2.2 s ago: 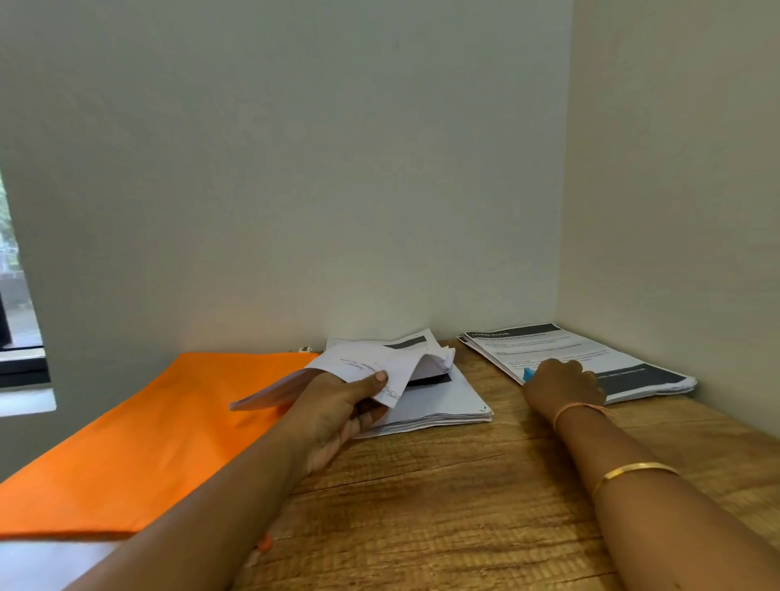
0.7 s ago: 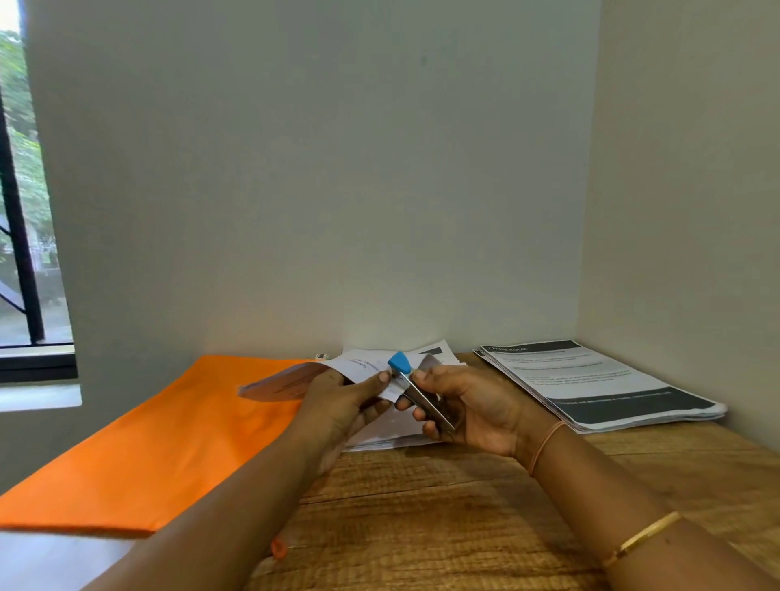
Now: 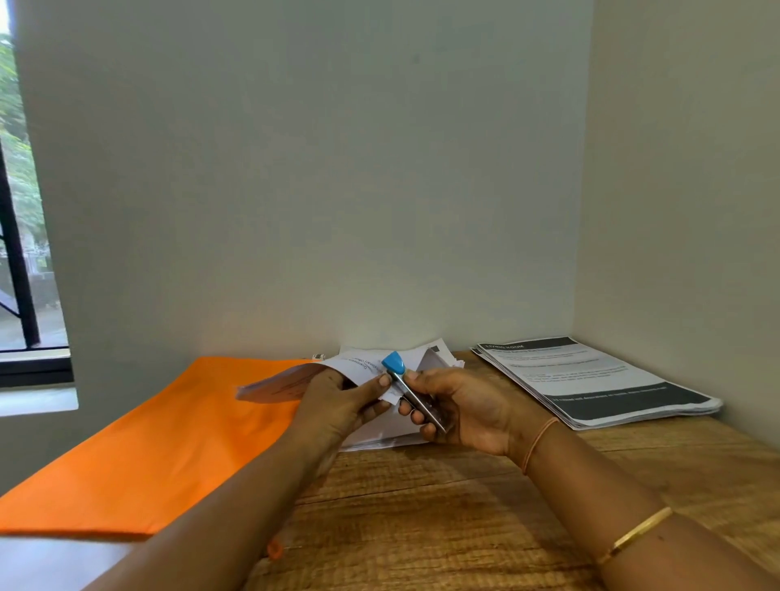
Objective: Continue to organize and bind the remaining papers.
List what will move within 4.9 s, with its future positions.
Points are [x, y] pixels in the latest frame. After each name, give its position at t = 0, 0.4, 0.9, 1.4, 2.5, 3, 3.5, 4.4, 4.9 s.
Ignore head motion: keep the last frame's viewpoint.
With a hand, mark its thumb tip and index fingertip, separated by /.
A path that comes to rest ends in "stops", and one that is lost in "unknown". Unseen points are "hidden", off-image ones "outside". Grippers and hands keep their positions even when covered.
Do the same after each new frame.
blue and silver stapler: [414, 394] [414, 397] [411, 398] [409, 397] [407, 410] [410, 414] [474, 398] hidden hidden
set of white worksheets: [347, 370] [342, 371] [338, 372] [345, 370] [339, 373] [340, 374] [344, 373] [347, 356] [366, 349]
left hand: [388, 376]/[390, 365] [385, 358]/[394, 370] [374, 353]/[386, 369] [372, 370]/[377, 369] [385, 364]/[389, 379] [388, 370]/[392, 386] [368, 384]/[372, 384] [336, 349]/[338, 337] [308, 329]/[314, 334]
right hand: [402, 377]/[390, 393] [401, 378]/[394, 398] [399, 381]/[395, 399] [396, 378]/[390, 402] [391, 386]/[385, 407] [395, 391]/[397, 409] [457, 383]/[458, 401] [447, 366]/[458, 327] [442, 363]/[440, 356]

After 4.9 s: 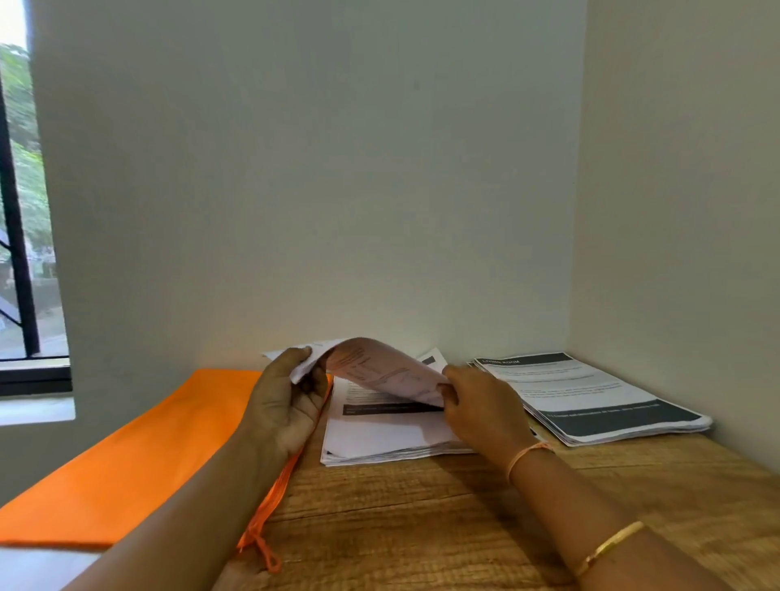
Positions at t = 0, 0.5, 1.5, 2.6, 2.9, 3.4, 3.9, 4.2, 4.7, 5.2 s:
blue and silver stapler: hidden [529, 427] [529, 427] [529, 427] [529, 427] [529, 427] [529, 427] [541, 441] [611, 452] [685, 464]
set of white worksheets: [366, 363] [359, 390] [405, 410] [394, 402] [394, 403] [396, 401] [407, 403] stops
left hand: [309, 343]/[315, 349] [377, 397]/[361, 373] [340, 432]/[347, 404] [379, 453]/[350, 404] [378, 451]/[352, 412] [379, 446]/[369, 419] [373, 421]/[369, 394] [372, 418]/[373, 396] [378, 415]/[383, 397] [380, 415]/[387, 399]
right hand: [440, 378]/[438, 371] [369, 411]/[369, 408] [469, 404]/[474, 408] [421, 426]/[442, 403] [426, 449]/[441, 420] [425, 449]/[441, 412] [541, 382]/[555, 385] [508, 400]/[518, 388] [581, 409]/[598, 391] [573, 402]/[592, 387]

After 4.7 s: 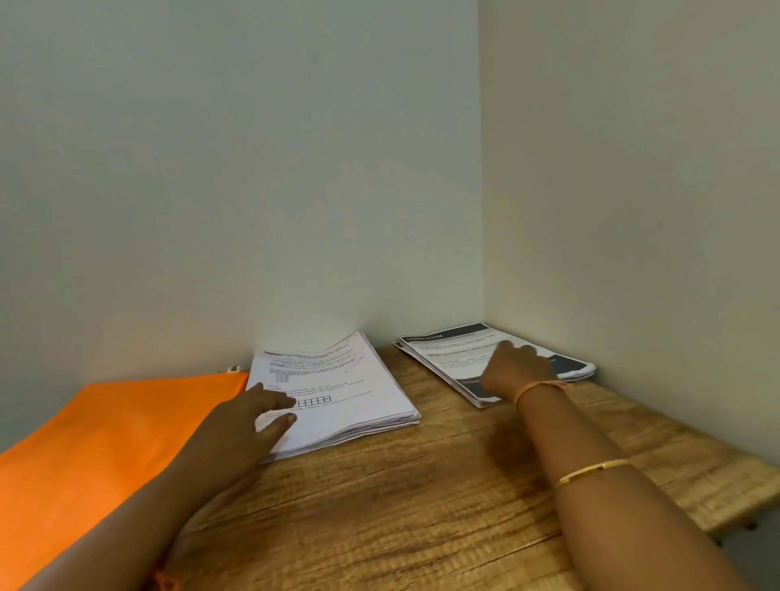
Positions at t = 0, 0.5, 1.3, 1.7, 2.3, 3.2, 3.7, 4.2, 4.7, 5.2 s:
blue and silver stapler: [511, 408] [569, 408] stops
stack of dark-banded task sheets: [485, 357] [485, 357] [491, 352] [453, 349] [380, 384] [361, 399] [333, 374] [317, 349] [305, 303] [310, 339]
living room task sheet: hidden hidden hidden hidden [357, 377] [348, 400] [317, 364] [302, 310] [298, 273] [311, 337]
left hand: [292, 407]/[298, 388] [294, 407]/[302, 389] [294, 405]/[303, 392] [305, 434]/[315, 427] [291, 396]/[272, 372] [306, 441]/[280, 372] [247, 425]/[274, 408] [217, 369]/[211, 313] [216, 328]/[186, 277] [228, 340]/[213, 301]
right hand: [489, 372]/[504, 354] [482, 367]/[498, 351] [465, 380]/[466, 370] [422, 353]/[420, 341] [305, 422]/[309, 406] [422, 373]/[417, 375] [409, 355]/[399, 348] [394, 342]/[384, 327] [396, 318]/[389, 302] [383, 329]/[377, 322]

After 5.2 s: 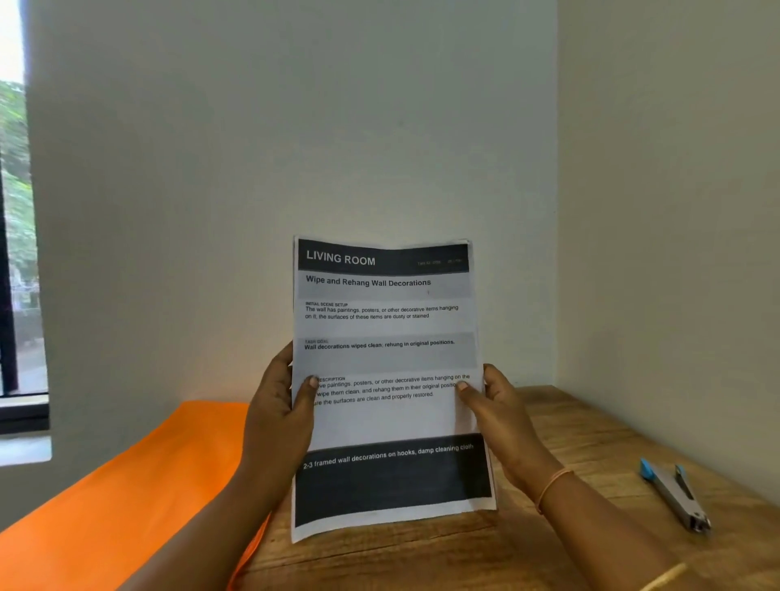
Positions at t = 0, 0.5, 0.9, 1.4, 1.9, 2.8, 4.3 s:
stack of dark-banded task sheets: [390, 384] [384, 395] [385, 395] [388, 414] [386, 405] [391, 427] [337, 392]
living room task sheet: [390, 381] [384, 392] [384, 393] [387, 412] [385, 403] [397, 394] [499, 451]
left hand: [316, 378]/[307, 340] [309, 381]/[298, 353] [310, 381]/[299, 353] [312, 394]/[300, 368] [311, 389]/[297, 366] [318, 392]/[339, 407] [250, 379]/[260, 384]
right hand: [460, 379]/[454, 372] [453, 389]/[448, 380] [455, 390]/[447, 379] [452, 402]/[444, 391] [453, 398]/[442, 385] [470, 392]/[459, 411] [467, 428]/[475, 406]

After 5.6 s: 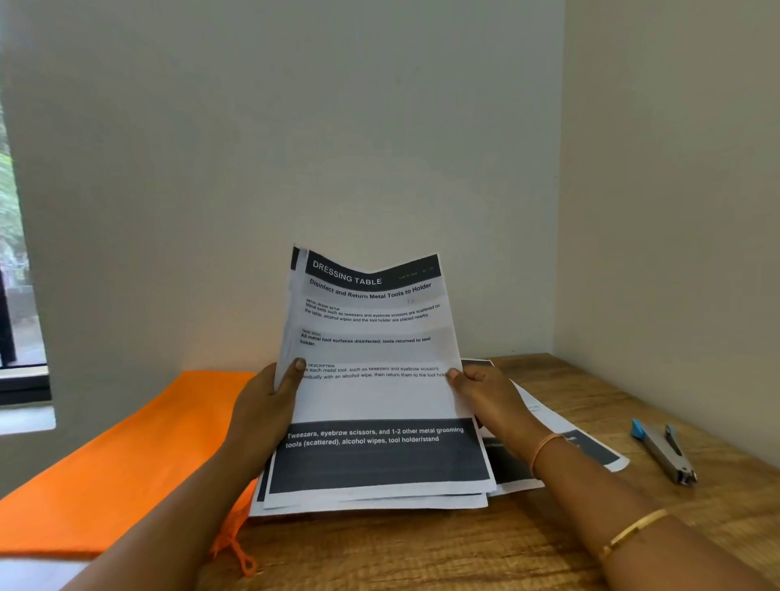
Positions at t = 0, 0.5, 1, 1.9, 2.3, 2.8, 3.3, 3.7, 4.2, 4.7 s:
stack of dark-banded task sheets: [363, 384] [330, 391] [339, 384] [363, 383] [359, 384] [346, 392] [343, 378] [364, 376] [369, 379] [339, 385]
dressing table metal tools sheet: [372, 375] [452, 413] [489, 419] [542, 422] [542, 422] hidden hidden hidden hidden hidden
dressing table powder compact sheet: hidden [334, 389] [341, 384] [366, 383] [372, 372] [468, 396] [497, 422] [549, 429] [549, 429] hidden
kitchen range hood sheet: hidden hidden hidden hidden hidden [349, 389] [346, 378] [367, 376] [382, 370] [449, 384]
left hand: [300, 354]/[309, 368] [275, 361]/[284, 379] [266, 360]/[275, 380] [291, 355]/[305, 369] [288, 355]/[303, 369] [284, 358]/[297, 381] [265, 358]/[278, 377] [284, 353]/[298, 371] [295, 351]/[311, 366] [280, 355]/[295, 372]
right hand: [448, 368]/[438, 383] [520, 377]/[510, 382] [532, 391]/[536, 381] [437, 378]/[440, 389] [448, 369]/[441, 393] [535, 377]/[528, 382] [536, 403]/[542, 393] [452, 350]/[443, 371] [446, 375]/[438, 369] [518, 374]/[504, 376]

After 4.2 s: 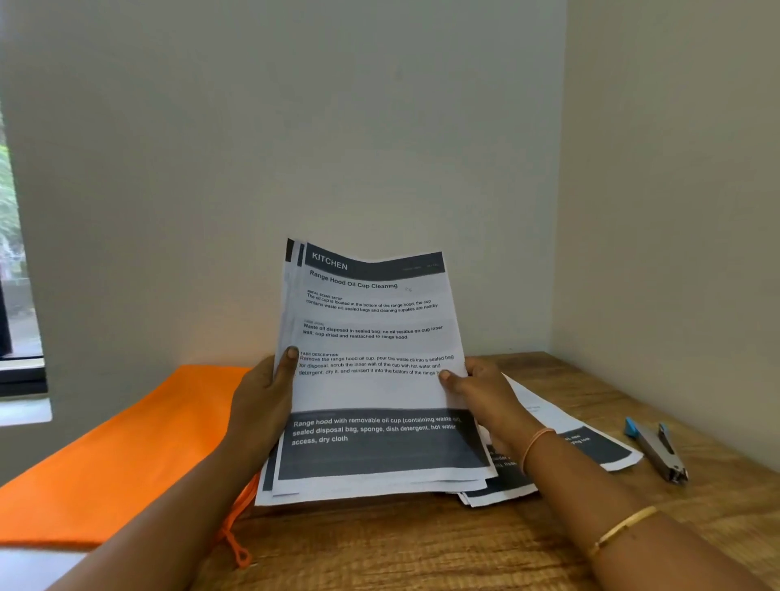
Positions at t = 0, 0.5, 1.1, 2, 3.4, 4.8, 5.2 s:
stack of dark-banded task sheets: [366, 375] [335, 380] [342, 370] [360, 376] [345, 372] [357, 365] [332, 380]
kitchen range hood sheet: [378, 366] [445, 381] [492, 420] [542, 422] hidden hidden hidden
kitchen sandwich sheet: hidden [338, 378] [345, 370] [367, 376] [507, 424] [543, 421] [543, 421]
dressing table spray cleaning sheet: hidden hidden hidden hidden [349, 372] [363, 362] [375, 364]
left hand: [292, 346]/[308, 361] [277, 350]/[291, 367] [261, 348]/[277, 368] [286, 349]/[302, 362] [264, 349]/[280, 363] [279, 339]/[295, 352] [268, 347]/[283, 362]
right hand: [442, 371]/[435, 366] [514, 372]/[499, 373] [519, 405]/[520, 366] [437, 372]/[434, 377] [535, 397]/[540, 396] [435, 367]/[431, 365] [448, 366]/[435, 375]

